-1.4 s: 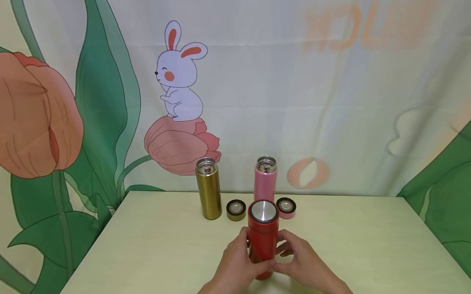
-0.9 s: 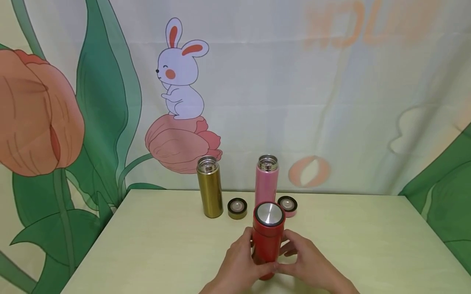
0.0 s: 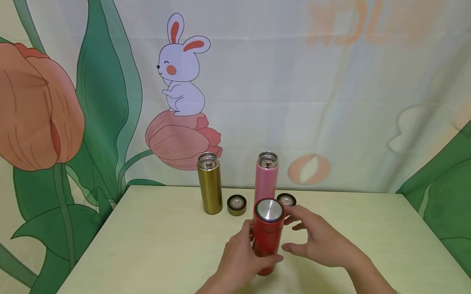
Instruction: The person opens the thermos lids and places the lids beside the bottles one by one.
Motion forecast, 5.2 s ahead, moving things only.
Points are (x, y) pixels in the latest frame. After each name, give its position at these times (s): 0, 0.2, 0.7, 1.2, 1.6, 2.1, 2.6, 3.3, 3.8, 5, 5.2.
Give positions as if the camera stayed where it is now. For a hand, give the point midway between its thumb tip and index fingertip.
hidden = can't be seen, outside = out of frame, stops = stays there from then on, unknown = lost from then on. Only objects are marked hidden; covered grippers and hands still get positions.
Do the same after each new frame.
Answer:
right hand: (268, 219) (263, 212) (253, 212) (254, 212) (253, 211) (254, 207) (254, 207) (249, 210) (252, 210) stops

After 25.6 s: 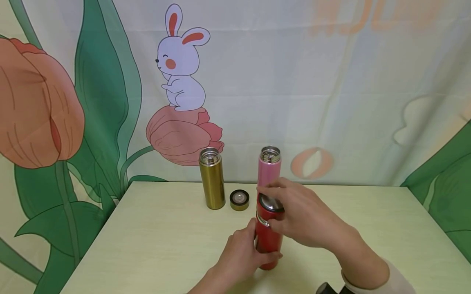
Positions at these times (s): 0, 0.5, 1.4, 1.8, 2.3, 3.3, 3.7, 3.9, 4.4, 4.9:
red thermos lid with steel top: (272, 206) (273, 204) (276, 203) (279, 202) (283, 200) (292, 201) (294, 203) (295, 205) (298, 212) (300, 220)
right hand: (256, 199) (257, 197) (260, 196) (261, 195) (265, 194) (274, 194) (277, 196) (278, 197) (281, 205) (284, 212)

